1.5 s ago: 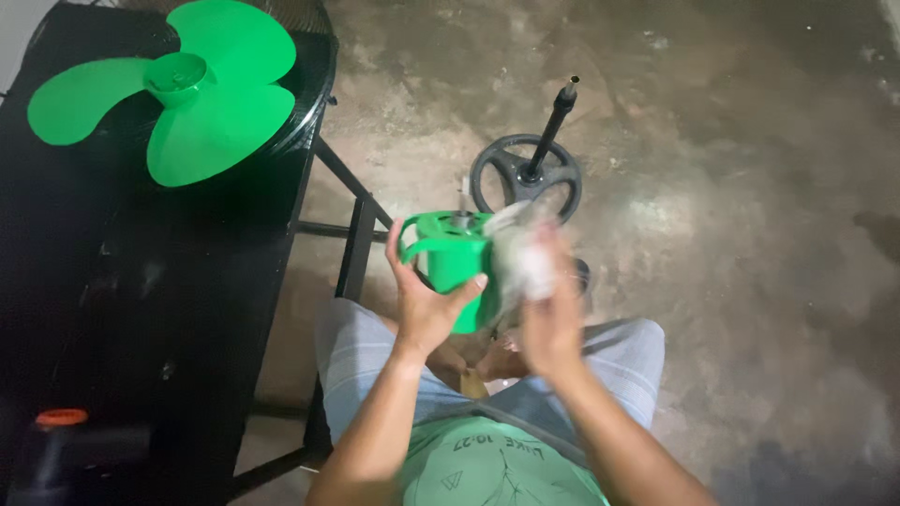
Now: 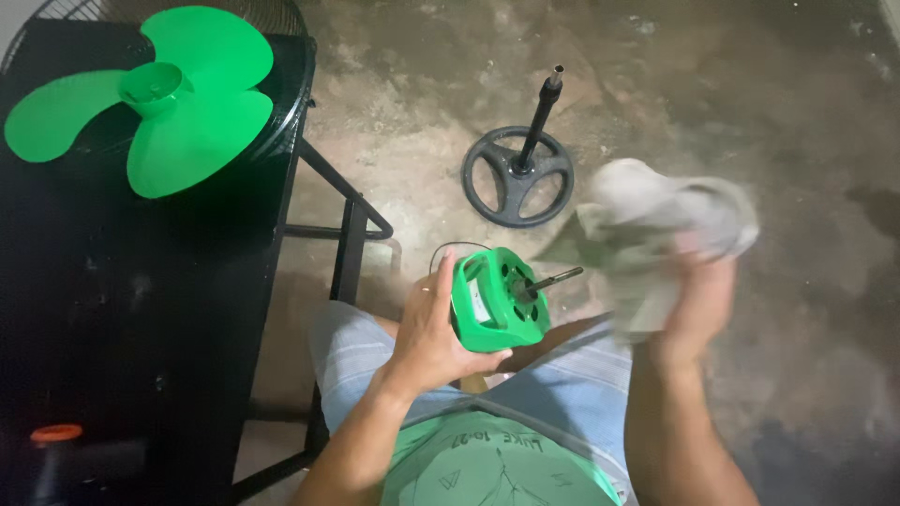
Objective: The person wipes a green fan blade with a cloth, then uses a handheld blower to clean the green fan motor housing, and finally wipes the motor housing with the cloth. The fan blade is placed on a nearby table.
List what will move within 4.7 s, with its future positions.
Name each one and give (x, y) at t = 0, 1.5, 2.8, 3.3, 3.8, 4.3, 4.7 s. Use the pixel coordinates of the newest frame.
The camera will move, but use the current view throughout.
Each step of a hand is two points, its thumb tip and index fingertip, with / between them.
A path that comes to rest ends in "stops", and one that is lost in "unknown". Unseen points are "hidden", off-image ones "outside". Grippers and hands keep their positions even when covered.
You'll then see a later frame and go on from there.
green fan motor housing: (495, 298) (477, 288) (481, 298) (473, 301) (478, 306) (493, 316) (494, 238)
white cloth: (664, 232) (543, 292) (612, 216) (579, 263) (500, 258) (527, 299) (560, 264)
left hand: (506, 356)/(450, 251) (492, 329)/(455, 234) (491, 347)/(453, 243) (478, 351)/(454, 246) (479, 348)/(472, 238) (486, 360)/(528, 246) (484, 284)/(413, 226)
right hand: (679, 234)/(671, 197) (521, 315)/(543, 292) (668, 184)/(628, 190) (640, 208)/(628, 212) (541, 275)/(510, 255) (525, 275)/(512, 247) (576, 222)/(575, 205)

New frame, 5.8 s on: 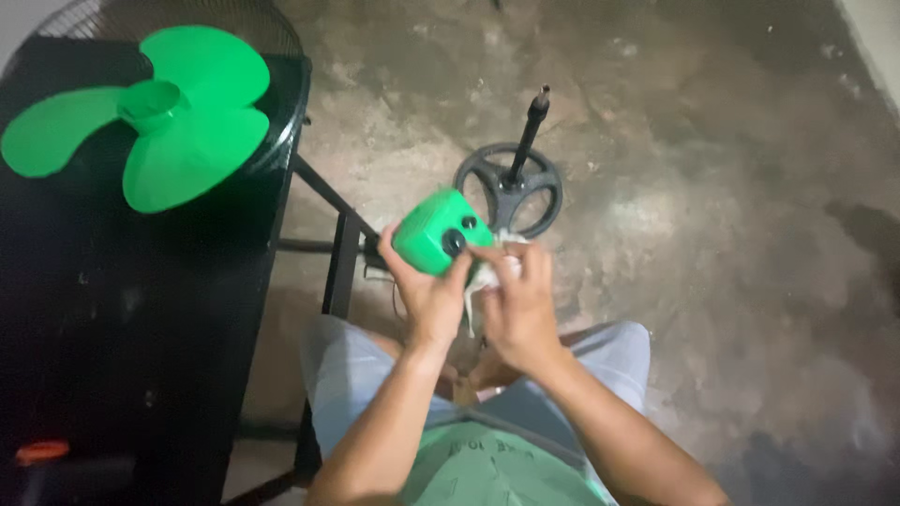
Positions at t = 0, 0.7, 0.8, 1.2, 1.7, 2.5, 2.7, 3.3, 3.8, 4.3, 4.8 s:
green fan motor housing: (444, 242) (464, 260) (461, 262) (455, 260) (456, 253) (457, 269) (451, 265) (442, 263) (445, 263) (437, 264) (431, 276)
white cloth: (495, 270) (546, 290) (556, 292) (508, 286) (505, 311) (576, 294) (592, 282) (504, 282) (510, 280) (504, 278) (560, 268)
left hand: (472, 248)/(407, 218) (481, 265)/(420, 222) (475, 265)/(416, 223) (475, 260)/(414, 218) (481, 260)/(424, 220) (453, 265)/(436, 230) (438, 256)/(429, 228) (444, 259)/(399, 228) (446, 264)/(393, 229) (440, 264)/(390, 232) (398, 268)/(427, 248)
right hand: (495, 288)/(484, 257) (582, 223)/(561, 229) (597, 223)/(574, 234) (508, 274)/(518, 282) (452, 329)/(469, 317) (627, 224)/(595, 230) (574, 261)/(568, 223) (499, 296)/(498, 237) (512, 277)/(509, 249) (497, 289)/(505, 242) (600, 253)/(562, 240)

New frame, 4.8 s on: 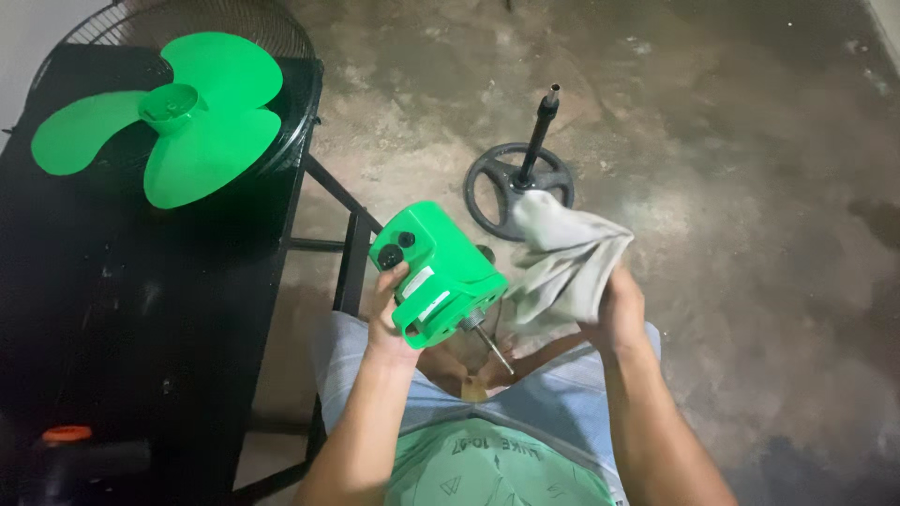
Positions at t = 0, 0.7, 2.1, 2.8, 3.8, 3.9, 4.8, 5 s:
green fan motor housing: (436, 273) (444, 280) (500, 287) (482, 252) (468, 240) (460, 239) (450, 252) (440, 245)
white cloth: (565, 264) (520, 296) (566, 302) (538, 257) (497, 269) (489, 261) (489, 266) (560, 278)
left hand: (403, 264)/(432, 245) (417, 252)/(458, 241) (480, 329)/(466, 232) (494, 303)/(440, 226) (476, 283)/(441, 228) (459, 279)/(428, 224) (462, 288)/(422, 229) (456, 290)/(399, 225)
right hand: (605, 248)/(567, 236) (514, 313)/(490, 257) (554, 213)/(535, 220) (549, 248)/(543, 224) (457, 276)/(474, 221) (464, 301)/(473, 244) (505, 305)/(485, 269) (611, 250)/(600, 227)

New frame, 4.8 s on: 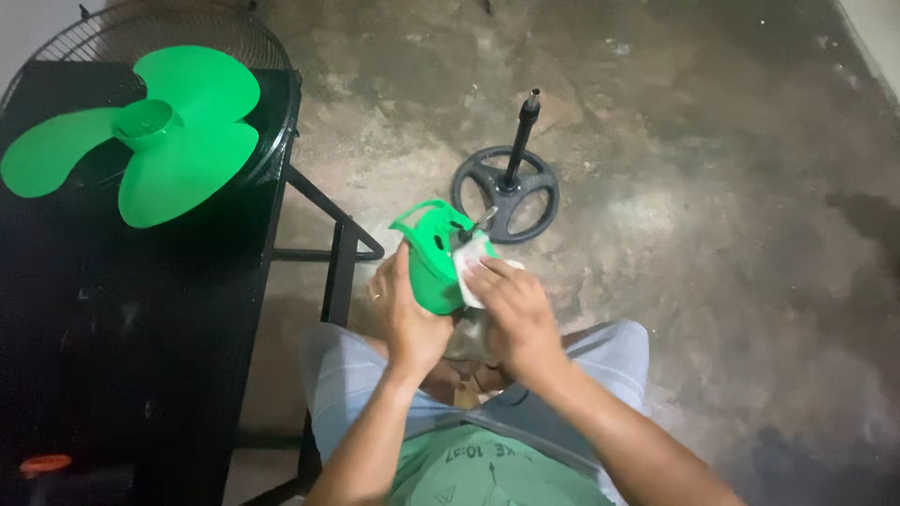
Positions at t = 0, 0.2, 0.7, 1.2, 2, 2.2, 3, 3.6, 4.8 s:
green fan motor housing: (439, 259) (429, 251) (456, 266) (449, 262) (465, 264) (445, 257) (439, 237) (432, 237) (432, 250)
white cloth: (478, 271) (549, 281) (603, 231) (494, 240) (530, 213) (696, 178) (495, 251) (478, 259) (519, 311)
left hand: (453, 294)/(410, 236) (447, 297)/(387, 232) (467, 310)/(410, 244) (467, 310)/(402, 235) (471, 314)/(426, 235) (458, 304)/(399, 230) (457, 281)/(394, 217) (441, 280)/(391, 215) (444, 304)/(383, 227)
right hand: (495, 310)/(474, 275) (599, 252)/(588, 231) (641, 198)/(625, 196) (509, 253)/(478, 236) (545, 194)/(556, 189) (748, 121)/(703, 120) (473, 284)/(492, 262) (470, 302)/(484, 255) (508, 290)/(494, 294)

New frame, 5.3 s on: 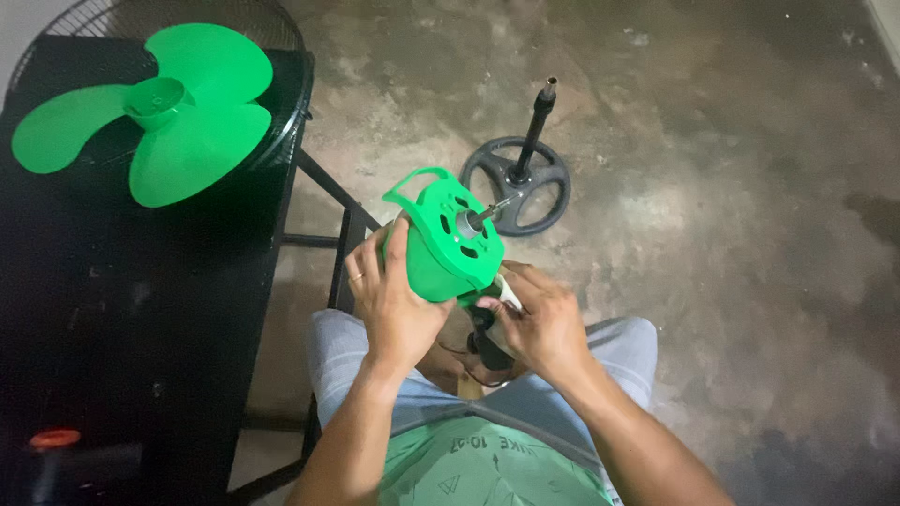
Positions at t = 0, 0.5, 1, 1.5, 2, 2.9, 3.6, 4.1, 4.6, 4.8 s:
green fan motor housing: (450, 242) (442, 247) (422, 240) (416, 240) (404, 234) (457, 230) (465, 229) (456, 283) (420, 282) (414, 276)
white cloth: (505, 292) (505, 296) (586, 295) (568, 271) (564, 285) (510, 292) (527, 290) (547, 298) (599, 254) (583, 246)
left hand: (450, 284)/(404, 214) (457, 292)/(401, 216) (447, 291)/(389, 213) (441, 294)/(378, 217) (440, 285)/(370, 212) (445, 272)/(402, 195) (472, 290)/(407, 193) (422, 269)/(432, 197) (386, 274)/(372, 207) (378, 260)/(367, 203)
right hand: (483, 304)/(491, 271) (501, 305)/(504, 285) (617, 262)/(586, 257) (603, 250)/(582, 258) (649, 240)/(621, 225) (484, 289)/(501, 271) (523, 267)/(516, 245) (547, 266)/(531, 258) (632, 230)/(595, 224) (561, 291)/(551, 255)

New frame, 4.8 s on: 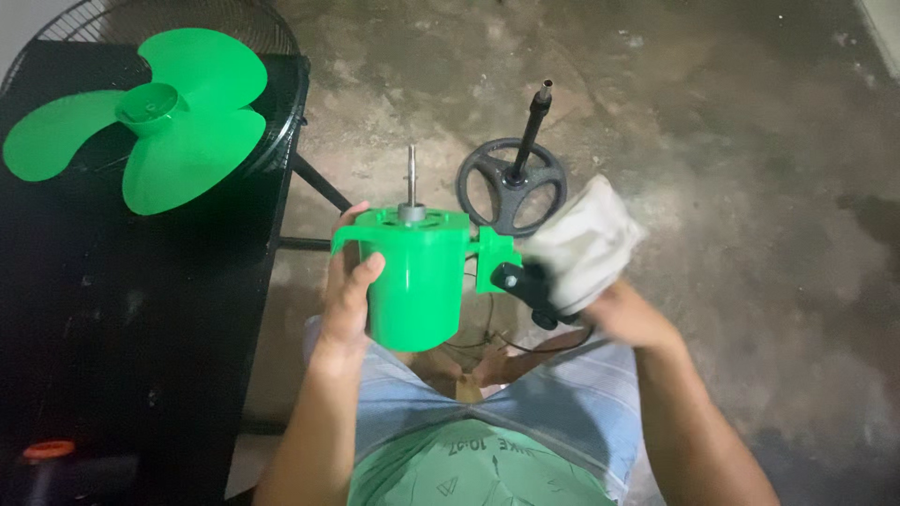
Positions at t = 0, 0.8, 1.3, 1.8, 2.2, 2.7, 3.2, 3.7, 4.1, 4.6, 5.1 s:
green fan motor housing: (415, 277) (468, 316) (472, 314) (460, 271) (451, 266) (504, 341) (468, 290) (466, 289) (471, 292) (474, 282) (477, 277)
white cloth: (584, 246) (593, 225) (622, 180) (494, 275) (495, 283) (564, 335) (519, 304) (529, 294) (527, 306) (520, 303) (530, 277)
left hand: (379, 261)/(367, 203) (417, 328)/(422, 252) (443, 338)/(428, 263) (445, 289)/(430, 248) (447, 289)/(424, 238) (470, 366)/(471, 277) (462, 333)/(438, 260) (486, 334)/(450, 267) (479, 331)/(447, 267) (467, 308)/(430, 265) (489, 319)/(441, 269)
right hand: (562, 291)/(552, 255) (581, 226)/(574, 228) (672, 151)/(671, 133) (487, 313)/(471, 280) (469, 330)/(459, 295) (533, 293)/(520, 291) (512, 291)/(502, 284) (503, 299)/(502, 280) (521, 279)/(508, 257) (541, 276)/(528, 253) (531, 245)/(521, 244)

